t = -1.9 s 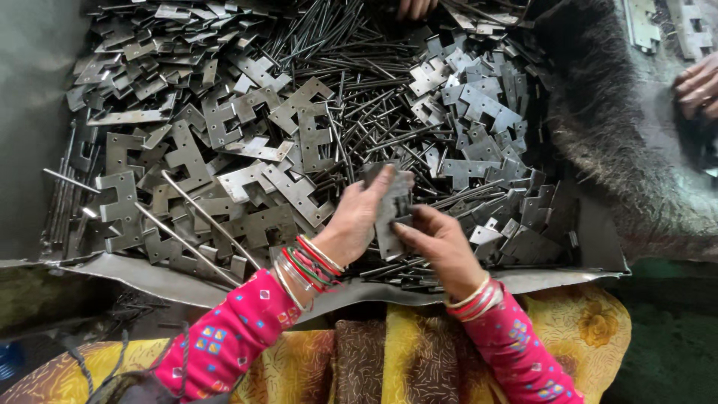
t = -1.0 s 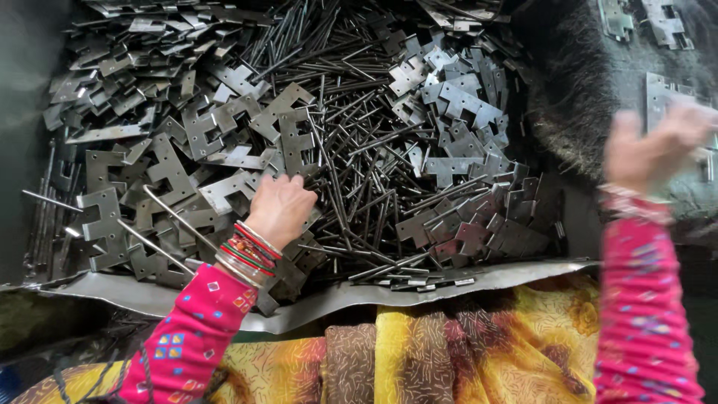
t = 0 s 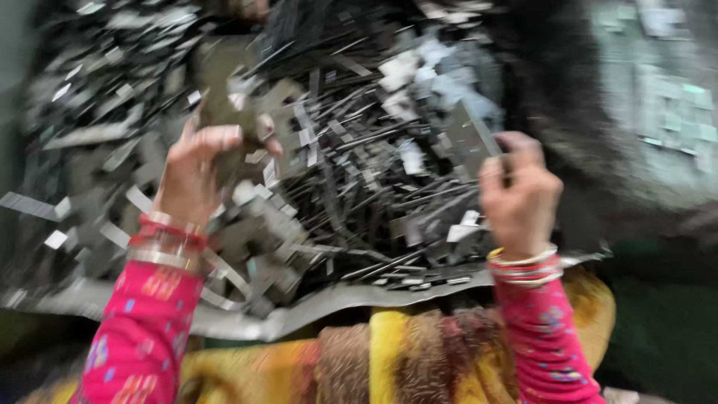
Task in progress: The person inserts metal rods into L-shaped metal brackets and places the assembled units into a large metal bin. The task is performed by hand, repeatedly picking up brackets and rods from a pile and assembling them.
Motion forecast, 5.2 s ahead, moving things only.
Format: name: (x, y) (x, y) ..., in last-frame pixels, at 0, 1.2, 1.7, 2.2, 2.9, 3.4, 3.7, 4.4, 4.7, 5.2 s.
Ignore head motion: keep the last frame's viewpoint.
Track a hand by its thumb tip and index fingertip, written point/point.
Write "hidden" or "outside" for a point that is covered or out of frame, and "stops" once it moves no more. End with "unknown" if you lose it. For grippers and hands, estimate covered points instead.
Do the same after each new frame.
notched metal hinge leaf: (230, 103) (320, 168) (358, 200) (529, 99) (629, 65) (629, 65) (629, 65) hidden hidden hidden
tabbed metal hinge leaf: (471, 137) (445, 158) (367, 206) (532, 104) (636, 67) (636, 67) (636, 67) hidden hidden hidden
notched metal hinge leaf: hidden hidden hidden hidden (292, 129) (311, 123) (328, 127) (273, 122) (296, 136) (333, 172)
tabbed metal hinge leaf: hidden hidden hidden hidden hidden (451, 130) (456, 147) (456, 156) (425, 166) (390, 140)
left hand: (247, 130)/(256, 101) (339, 155)/(345, 141) (359, 177)/(379, 173) (300, 186)/(308, 151) (299, 164)/(282, 155) (315, 140)/(299, 148) (318, 135)/(310, 131) (300, 145)/(298, 145) (314, 146)/(304, 143) (320, 135)/(343, 136)
right hand: (489, 161)/(495, 143) (455, 186)/(460, 171) (380, 229)/(381, 202) (539, 137)/(550, 125) (506, 142)/(521, 122) (445, 146)/(466, 134) (449, 153)/(463, 138) (460, 149)/(472, 156) (424, 183)/(435, 163) (389, 170)/(394, 149)

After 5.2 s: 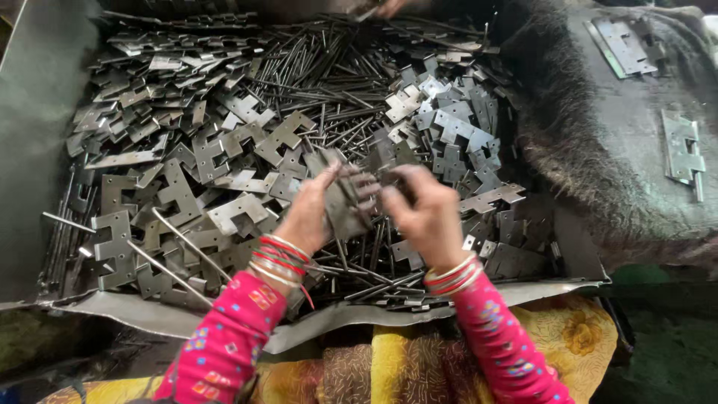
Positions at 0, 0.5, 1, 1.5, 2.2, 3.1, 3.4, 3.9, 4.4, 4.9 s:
notched metal hinge leaf: (337, 198) (367, 212) (403, 199) (625, 105) (631, 102) (631, 102) (631, 102) hidden hidden hidden
tabbed metal hinge leaf: (387, 168) (373, 215) (407, 201) (629, 106) (634, 103) (634, 103) (634, 103) hidden hidden hidden
notched metal hinge leaf: hidden hidden hidden (298, 206) (238, 151) (317, 178) (340, 214) (365, 221) (420, 184) (638, 109)
tabbed metal hinge leaf: hidden hidden hidden hidden hidden (438, 153) (370, 191) (369, 225) (423, 187) (643, 110)
left hand: (326, 164)/(348, 165) (357, 176)/(380, 188) (261, 225)/(241, 198) (281, 211)/(286, 195) (225, 140)/(241, 135) (340, 178)/(349, 179) (328, 184)/(349, 186) (345, 198)/(345, 200) (280, 251)/(293, 230) (294, 231)/(291, 215)
right hand: (389, 196)/(394, 176) (381, 228)/(375, 212) (416, 214)/(417, 201) (634, 111)/(658, 106) (440, 205)/(450, 187) (442, 180)/(446, 175) (382, 220)/(386, 208) (386, 236)/(381, 222) (444, 201)/(446, 189) (642, 115)/(680, 101)

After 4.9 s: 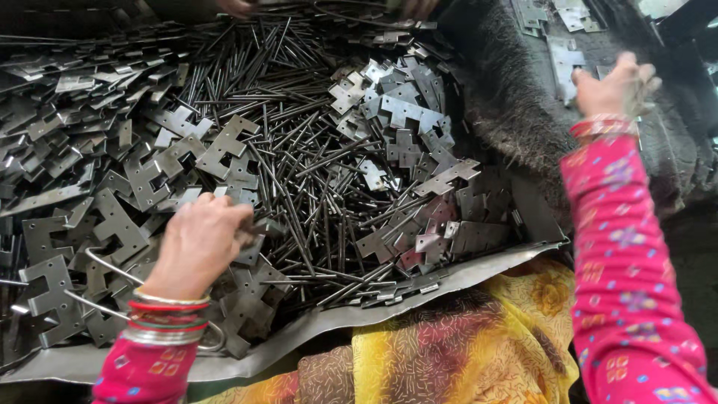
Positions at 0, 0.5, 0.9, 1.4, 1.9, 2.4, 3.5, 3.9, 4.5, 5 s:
notched metal hinge leaf: (256, 233) (207, 148) (282, 203) (305, 224) (281, 221) (313, 237) (571, 70) (571, 70) (571, 70) hidden
tabbed metal hinge leaf: hidden hidden (382, 221) (390, 206) (329, 184) (318, 239) (575, 71) (575, 71) (575, 71) hidden
notched metal hinge leaf: hidden hidden hidden hidden hidden hidden (251, 235) (162, 167) (345, 253) (208, 163)
left hand: (249, 238)/(244, 222) (196, 185)/(210, 148) (296, 231)/(302, 205) (306, 235)/(310, 221) (285, 192)/(300, 184) (303, 206)/(309, 210) (248, 254)/(250, 212) (87, 134)/(152, 133) (333, 265)/(327, 258) (248, 188)/(267, 189)
right hand: (579, 75)/(611, 58) (388, 230)/(387, 207) (389, 223)/(396, 206) (416, 198)/(408, 187) (354, 231)/(351, 207) (342, 244)/(336, 226) (564, 83)/(594, 66) (442, 182)/(452, 162) (423, 214)/(434, 198) (408, 225)/(391, 205)

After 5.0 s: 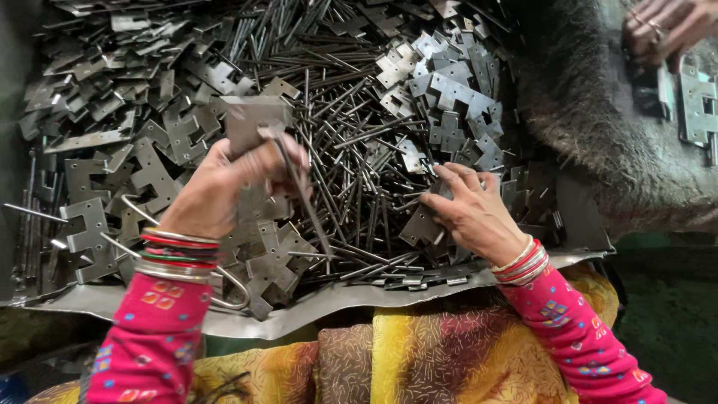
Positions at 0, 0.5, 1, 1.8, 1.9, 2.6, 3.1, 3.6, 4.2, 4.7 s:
notched metal hinge leaf: (256, 129) (299, 188) (322, 207) (537, 88) (624, 46) (649, 56) stops
tabbed metal hinge leaf: (424, 222) (403, 160) (338, 212) (539, 91) (627, 49) (652, 58) stops
notched metal hinge leaf: hidden hidden hidden hidden hidden (314, 271) (247, 79) (374, 215) (311, 165) (324, 203)
tabbed metal hinge leaf: hidden hidden hidden hidden hidden hidden hidden hidden (454, 173) (331, 207)
thin metal rod: (304, 196) (328, 206) hidden hidden hidden hidden hidden hidden hidden hidden
thin metal rod: hidden hidden hidden hidden hidden hidden hidden hidden (335, 178) (345, 194)
left hand: (288, 160)/(305, 163) (299, 155)/(330, 165) (323, 171)/(351, 178) (316, 233)/(288, 228) (314, 238)/(289, 229) (326, 249)/(320, 244) (230, 127)/(214, 75) (361, 230)/(360, 223) (336, 165)/(349, 163) (327, 175)/(354, 177)
right hand: (439, 217)/(425, 194) (408, 186)/(417, 180) (367, 220)/(366, 201) (542, 125)/(550, 110) (617, 77)/(633, 57) (472, 187)/(480, 167) (455, 238)/(458, 217) (448, 233)/(454, 213) (484, 203)/(484, 184) (362, 249)/(368, 215)

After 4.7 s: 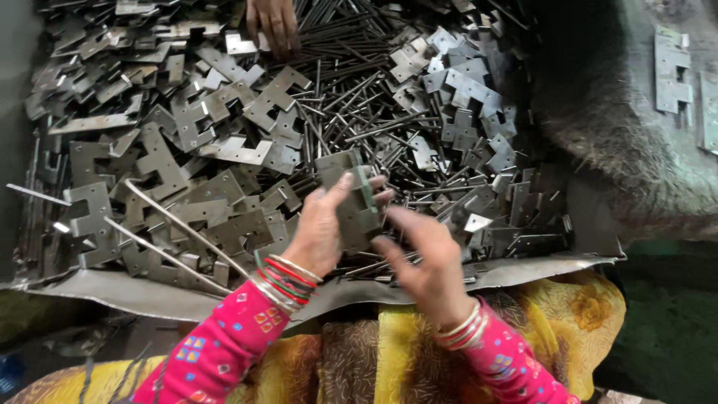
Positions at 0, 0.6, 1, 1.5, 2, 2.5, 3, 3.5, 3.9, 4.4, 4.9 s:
notched metal hinge leaf: (348, 200) (403, 219) (560, 109) (675, 96) (675, 96) (675, 96) (675, 96) (675, 96) (675, 96) (675, 96) hidden
tabbed metal hinge leaf: (355, 204) (406, 221) (566, 111) (678, 98) (678, 98) (678, 98) (678, 98) (678, 98) (678, 98) (678, 98) hidden
notched metal hinge leaf: hidden hidden (303, 126) (239, 79) (428, 157) (401, 233) (306, 119) (368, 185) (362, 196) (362, 210) (458, 155)
tabbed metal hinge leaf: hidden hidden hidden hidden hidden hidden hidden (447, 211) (439, 199) (369, 213) (461, 159)
thin metal rod: (365, 191) (418, 211) hidden hidden hidden hidden hidden hidden hidden hidden hidden
thin metal rod: hidden hidden hidden hidden hidden hidden (306, 143) (366, 201) (377, 215) (387, 223) hidden
left hand: (349, 171)/(375, 174) (250, 141)/(252, 136) (253, 92)/(261, 93) (209, 88)/(218, 70) (382, 195)/(389, 185) (360, 242)/(359, 236) (313, 122)/(319, 128) (369, 181)/(381, 177) (376, 189)/(392, 186) (377, 183)/(402, 182) (333, 162)/(322, 159)
right hand: (379, 248)/(388, 214) (414, 232)/(408, 213) (561, 143)/(571, 132) (677, 105)/outside (431, 289)/(441, 268) (433, 278)/(439, 273) (420, 257)/(426, 246) (463, 207)/(462, 203) (454, 199)/(463, 167) (403, 180)/(412, 153) (474, 174)/(474, 164)

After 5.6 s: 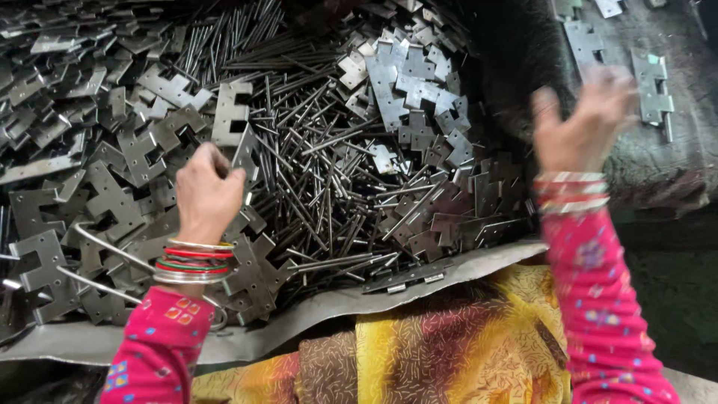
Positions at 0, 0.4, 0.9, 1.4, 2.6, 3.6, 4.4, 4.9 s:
notched metal hinge leaf: (243, 157) (207, 107) (370, 251) (258, 150) (325, 216) (316, 216) (490, 123) (604, 70)
tabbed metal hinge leaf: hidden hidden hidden hidden (403, 204) (324, 223) (493, 125) (607, 72)
thin metal rod: hidden hidden hidden (304, 216) (337, 222) (332, 214) hidden hidden
left hand: (237, 166)/(221, 168) (214, 155)/(218, 94) (357, 266)/(348, 248) (291, 187)/(304, 188) (335, 205)/(347, 198) (313, 189)/(336, 193) (253, 214)/(236, 205) (267, 213)/(249, 199)
right hand: (539, 93)/(586, 72) (393, 285)/(394, 259) (417, 233)/(425, 217) (405, 235)/(418, 193) (442, 194)/(450, 180) (343, 261)/(353, 229) (508, 149)/(513, 139) (586, 95)/(625, 83)

